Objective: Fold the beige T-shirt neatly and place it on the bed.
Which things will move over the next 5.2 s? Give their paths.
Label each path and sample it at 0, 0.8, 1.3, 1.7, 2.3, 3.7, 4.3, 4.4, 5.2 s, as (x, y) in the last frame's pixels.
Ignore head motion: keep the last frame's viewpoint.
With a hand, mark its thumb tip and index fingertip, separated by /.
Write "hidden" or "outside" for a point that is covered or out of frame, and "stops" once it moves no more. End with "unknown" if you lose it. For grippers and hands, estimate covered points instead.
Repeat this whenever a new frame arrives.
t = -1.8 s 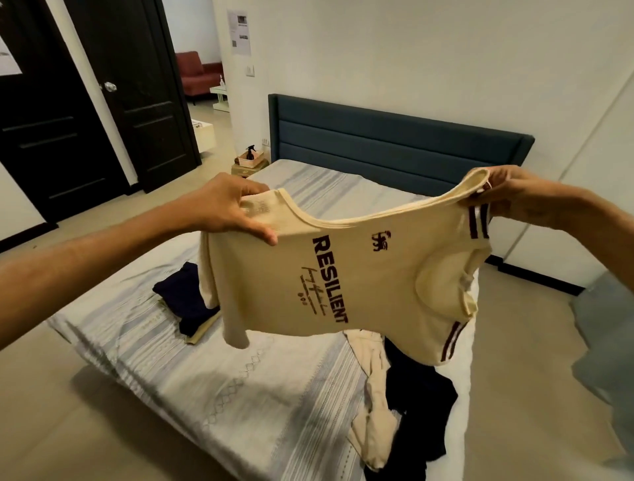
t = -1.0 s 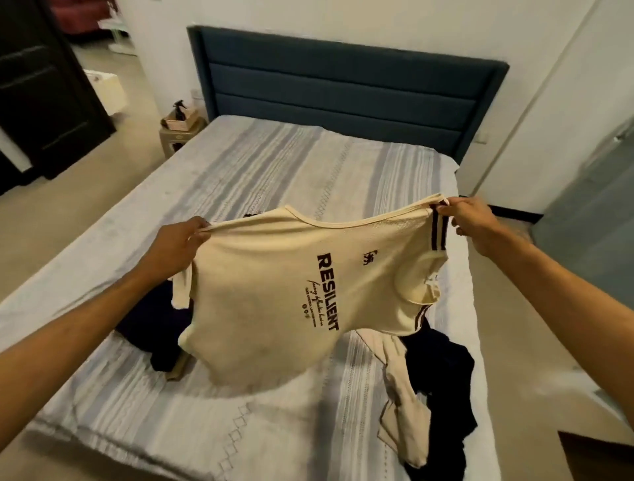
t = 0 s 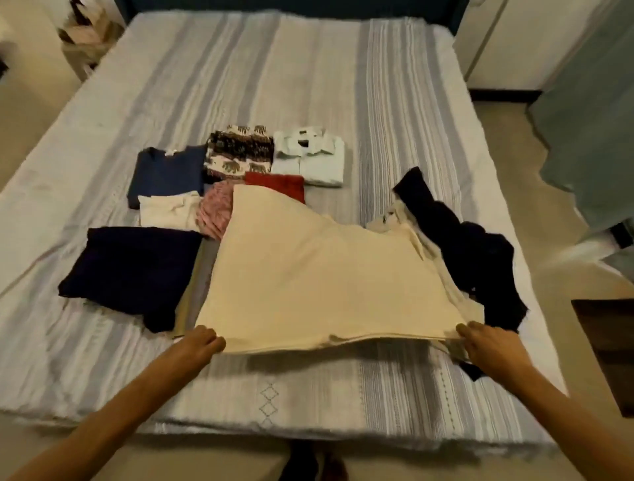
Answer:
beige sleeveless printed T-shirt: (322, 283) (331, 318) (327, 319) (326, 326) (349, 314) outside (307, 304) (305, 342) (300, 364)
left hand: (188, 374)/(213, 353) (219, 348)/(219, 344) (205, 357)/(204, 360) (210, 349)/(215, 348) (288, 368)/(287, 332) outside (180, 366)/(182, 372) (181, 431)/(182, 438) (187, 399)/(185, 408)
right hand: (460, 345)/(460, 338) (455, 376)/(455, 376) (452, 377)/(449, 378) (445, 383)/(458, 385) (292, 337)/(292, 350) outside (460, 408)/(445, 397) (437, 473)/(419, 461) (417, 416)/(413, 413)

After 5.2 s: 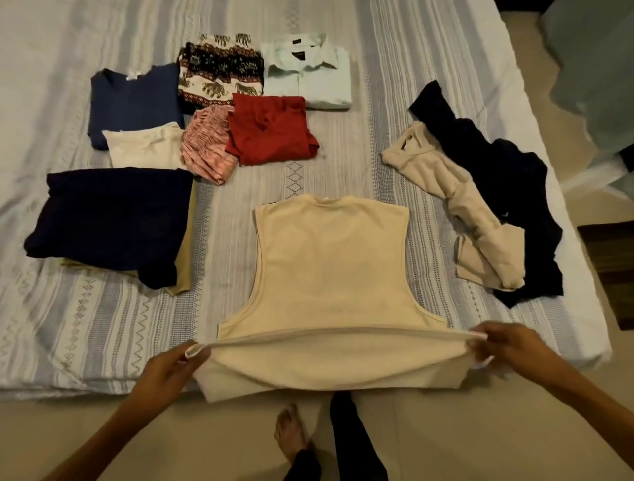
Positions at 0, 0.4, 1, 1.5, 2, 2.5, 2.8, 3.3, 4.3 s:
beige sleeveless printed T-shirt: (332, 303) (330, 297) (333, 315) (333, 335) (340, 183) (350, 25) (341, 244) (345, 320) (341, 263)
left hand: (206, 353)/(204, 363) (216, 332)/(217, 349) (210, 390)/(216, 388) (213, 400)/(214, 407) (161, 118)/(144, 127) outside (218, 281)/(207, 288) (234, 386)/(225, 396) (257, 250)/(241, 257)
right hand: (471, 344)/(466, 342) (450, 333)/(444, 332) (461, 389)/(455, 384) (458, 407)/(471, 423) (554, 120)/(572, 120) outside (492, 315)/(500, 309) (487, 399)/(488, 395) (427, 274)/(430, 271)

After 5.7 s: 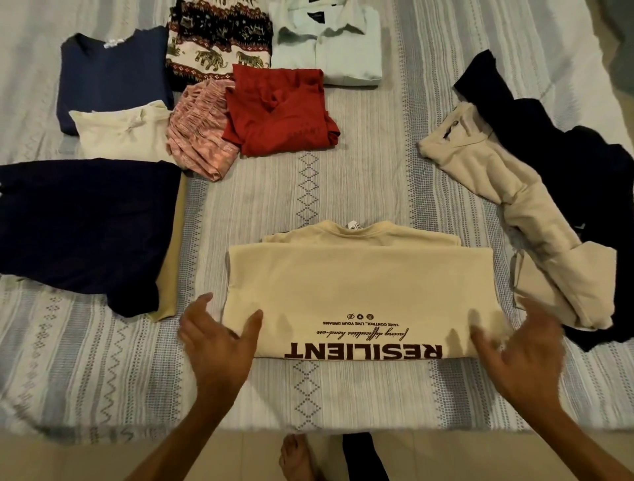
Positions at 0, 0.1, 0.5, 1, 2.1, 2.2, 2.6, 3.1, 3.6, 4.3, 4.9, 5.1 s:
beige sleeveless printed T-shirt: (362, 295) (362, 295) (363, 289) (381, 362) (359, 319) (358, 318) (354, 311) (357, 312) (383, 318) (447, 325) (391, 321) (390, 322)
left hand: (260, 317)/(218, 301) (295, 367)/(277, 310) (271, 363)/(289, 325) (254, 280)/(251, 270) (207, 325)/(231, 349) (204, 338)/(236, 355) (248, 364)/(268, 358) (289, 358)/(250, 365) (338, 362)/(305, 351) (429, 384)/(428, 382) (304, 368)/(303, 364) (309, 358)/(306, 356)
right hand: (471, 333)/(509, 309) (439, 374)/(434, 322) (452, 355)/(428, 322) (518, 308)/(514, 307) (408, 265)/(413, 247) (386, 265)/(389, 244) (298, 258)/(311, 249) (323, 266)/(296, 268) (360, 266)/(328, 259) (411, 261)/(418, 252) (315, 261)/(337, 256) (329, 272)/(321, 269)

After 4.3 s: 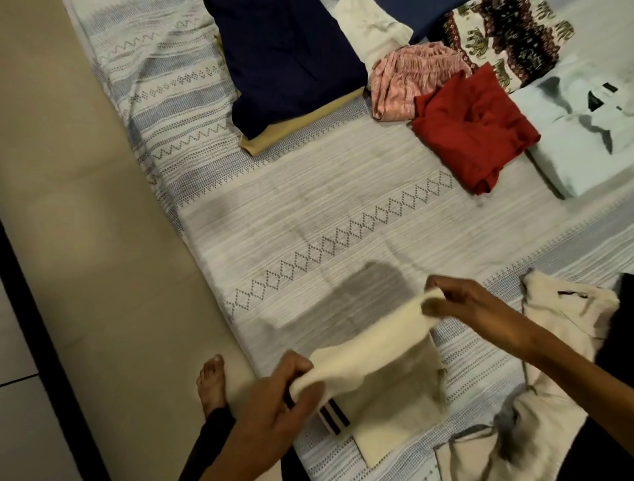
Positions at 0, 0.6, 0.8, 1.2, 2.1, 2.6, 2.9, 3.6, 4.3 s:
beige sleeveless printed T-shirt: (381, 372) (349, 329) (348, 327) (333, 245) (345, 269) stops
left hand: (322, 378)/(324, 375) (269, 277)/(272, 275) (281, 275)/(280, 273) (280, 194)/(275, 189) (316, 352)/(315, 361) (339, 349)/(333, 277) (336, 337)/(318, 293) (318, 295)/(305, 290) (319, 203)/(287, 176)
right hand: (418, 308)/(431, 312) (361, 234)/(376, 252) (360, 251)/(356, 245) (384, 183)/(381, 176) (419, 348)/(404, 320) (385, 312)/(395, 279) (386, 323)/(397, 285) (408, 292)/(412, 302) (375, 195)/(394, 182)

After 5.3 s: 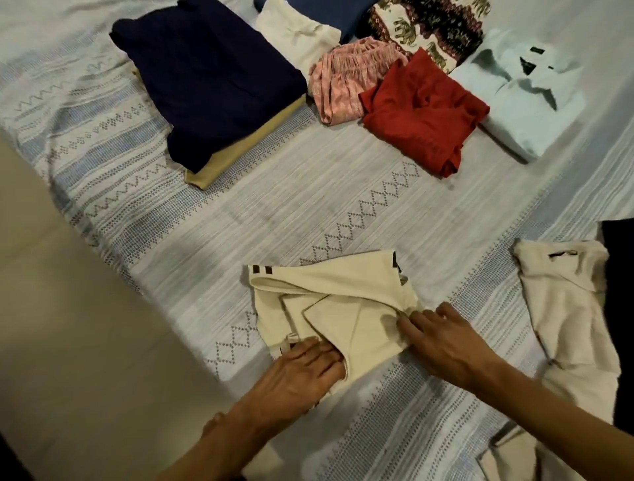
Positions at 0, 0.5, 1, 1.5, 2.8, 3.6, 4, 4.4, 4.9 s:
beige sleeveless printed T-shirt: (337, 312) (337, 322) (363, 329) (355, 331) (361, 331) (364, 320) (339, 326) (345, 345) (352, 325)
left hand: (319, 379)/(338, 371) (271, 288)/(278, 264) (320, 353)/(327, 350) (313, 287)/(310, 286) (321, 376)/(341, 349) (360, 382)/(358, 330) (380, 317)/(381, 287) (394, 281)/(401, 262) (322, 336)/(340, 329)
right hand: (410, 347)/(405, 324) (379, 284)/(386, 269) (421, 300)/(425, 292) (341, 365)/(369, 336) (346, 377)/(344, 382) (391, 341)/(414, 349) (402, 324)/(408, 331) (398, 301)/(401, 306) (420, 310)/(428, 314)

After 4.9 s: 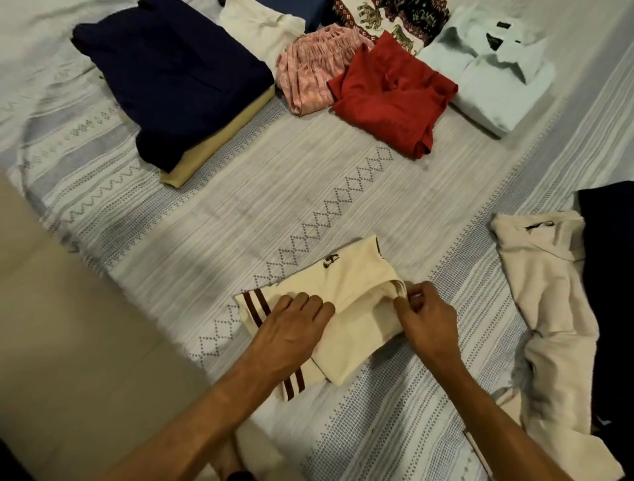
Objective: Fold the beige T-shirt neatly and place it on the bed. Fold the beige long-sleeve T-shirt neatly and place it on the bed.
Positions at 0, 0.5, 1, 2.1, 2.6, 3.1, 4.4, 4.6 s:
beige sleeveless printed T-shirt: (332, 309) (329, 315) (394, 207) (344, 271) (345, 304) (267, 185) (248, 8) (243, 1)
left hand: (304, 323)/(319, 314) (264, 326)/(272, 300) (246, 273)/(248, 267) (332, 290)/(319, 282) (335, 326)/(329, 305) (260, 189)/(263, 173) (269, 44)/(270, 50) (267, 49)/(266, 59)
right hand: (397, 289)/(406, 293) (355, 281)/(367, 275) (405, 166)/(405, 139) (354, 303)/(372, 299) (333, 337)/(349, 317) (297, 146)/(288, 152) (273, 21)/(294, 22) (281, 36)/(307, 28)

